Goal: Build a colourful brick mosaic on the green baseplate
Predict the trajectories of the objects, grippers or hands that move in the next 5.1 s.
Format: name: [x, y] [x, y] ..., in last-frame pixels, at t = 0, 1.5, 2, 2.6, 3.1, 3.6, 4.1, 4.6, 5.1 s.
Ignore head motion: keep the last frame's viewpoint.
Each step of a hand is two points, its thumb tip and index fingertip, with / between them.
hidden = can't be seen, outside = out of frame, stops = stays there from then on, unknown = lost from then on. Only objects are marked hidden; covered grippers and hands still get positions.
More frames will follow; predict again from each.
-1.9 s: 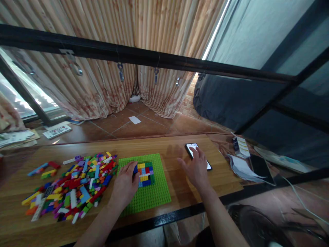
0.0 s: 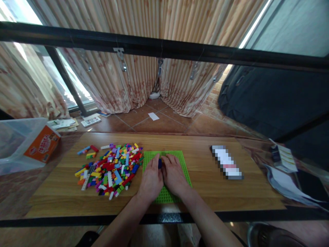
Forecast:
left hand: [159, 170]/[160, 155] [157, 175]/[160, 156] [158, 174]/[160, 157] [158, 172]/[160, 159] [160, 172]/[163, 162] [162, 173]/[163, 163] stops
right hand: [164, 166]/[161, 158] [168, 165]/[166, 159] [168, 164]/[167, 158] [178, 160]/[178, 156] [178, 161]/[178, 157] [177, 161]/[177, 156] [178, 161]/[178, 157] [179, 161]/[178, 156] [178, 161]/[176, 159]

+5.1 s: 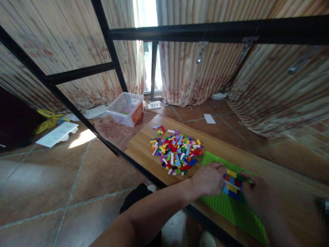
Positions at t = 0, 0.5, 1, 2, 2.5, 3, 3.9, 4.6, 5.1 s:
grey brick: hidden hidden hidden [208, 153] [230, 171] [244, 174] [232, 177] [229, 178] [232, 179]
left hand: [225, 181]/[229, 174] [190, 137]/[192, 133] [160, 143]/[157, 141] [209, 158]/[210, 155] [228, 175]/[236, 173] [223, 168]/[225, 164] [219, 171]/[224, 170] [219, 174]/[225, 169] [226, 186]/[230, 175]
right hand: [245, 181]/[239, 175] [244, 181]/[238, 175] [244, 180]/[237, 175] [256, 178]/[248, 172] [226, 179]/[223, 165] [236, 177]/[240, 167] [225, 180]/[228, 167] [235, 178]/[231, 168] [235, 178]/[231, 168]

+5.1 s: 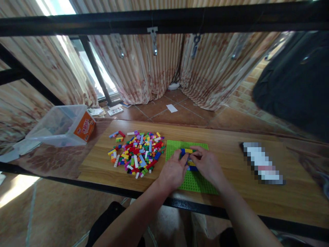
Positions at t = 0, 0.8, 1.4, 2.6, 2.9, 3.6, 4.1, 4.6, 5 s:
long red brick: hidden hidden hidden hidden [157, 149] [155, 158] [161, 156] [159, 154] [177, 143]
left hand: [187, 166]/[188, 155] [185, 164]/[186, 155] [183, 160]/[184, 150] [184, 163]/[186, 163] unknown
right hand: [192, 155]/[188, 148] [192, 157]/[187, 151] [204, 146]/[202, 144] [166, 164]/[163, 162] [155, 166]/[149, 165] [157, 161]/[154, 157] [161, 158]/[158, 155] [161, 156]/[159, 153] [181, 145]/[177, 145]

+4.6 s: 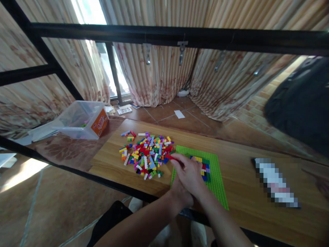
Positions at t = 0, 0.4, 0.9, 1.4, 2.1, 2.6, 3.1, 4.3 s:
long red brick: [170, 157] [189, 149] [209, 156] [206, 166] stops
left hand: [201, 184]/[205, 169] [201, 182]/[201, 163] [195, 172]/[192, 153] [196, 172]/[196, 157] [202, 177]/[202, 161] [201, 176]/[202, 161] [202, 177]/[202, 158] [205, 179]/[200, 160]
right hand: [173, 160]/[170, 156] [195, 152]/[189, 151] [215, 157]/[212, 160] [207, 163]/[207, 165] [206, 161]/[207, 163] [206, 162]/[207, 162] [212, 158]/[209, 160] [207, 162]/[206, 161]

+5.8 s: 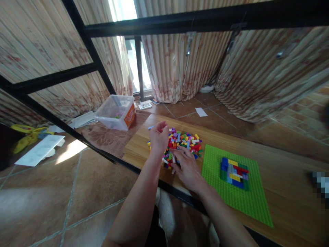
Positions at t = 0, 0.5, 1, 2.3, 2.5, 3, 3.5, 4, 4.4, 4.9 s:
long white brick: [174, 158] [191, 148] [203, 146] [234, 151] [236, 152] [242, 156] [265, 162] [248, 171] [242, 174] [237, 170]
left hand: [167, 126]/[167, 122] [192, 140]/[191, 144] [194, 143]/[195, 145] [183, 138]/[183, 137] [178, 137]/[179, 138] [182, 137]/[180, 141] [182, 138]/[180, 141] [183, 139]/[182, 141] [185, 140]/[184, 140] [200, 144]/[203, 143]
right hand: [174, 164]/[168, 151] [187, 153]/[191, 136] [201, 150]/[206, 138] [237, 151]/[230, 150] [237, 151]/[232, 150] [240, 155]/[234, 153] [261, 160]/[257, 158] [246, 171]/[240, 169] [244, 175]/[241, 178] [230, 172]/[234, 174]

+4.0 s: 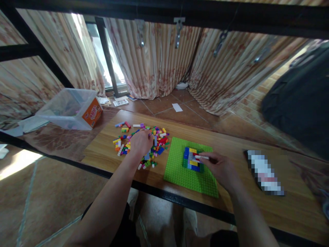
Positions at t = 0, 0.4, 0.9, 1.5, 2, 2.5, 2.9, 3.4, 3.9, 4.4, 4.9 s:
long white brick: [202, 157] [200, 160] [195, 157] [195, 157] [195, 157] [194, 158] [195, 159] [197, 161] hidden hidden hidden
left hand: [150, 135]/[150, 137] [152, 136]/[152, 136] [164, 138]/[167, 137] [185, 162]/[186, 159] [187, 164]/[187, 161] [194, 166]/[187, 160] [193, 166]/[187, 159] [199, 172]/[194, 154] [200, 172]/[196, 155] [195, 173]/[195, 160] [193, 172]/[193, 160]
right hand: [200, 158]/[198, 157] [200, 162]/[199, 164] [190, 161]/[194, 161] [194, 158]/[194, 160] [192, 158]/[193, 160] [191, 158]/[193, 160] [191, 158]/[193, 161] [212, 144]/[212, 153] [201, 148]/[200, 154] [184, 151]/[185, 154] [184, 151]/[184, 154]

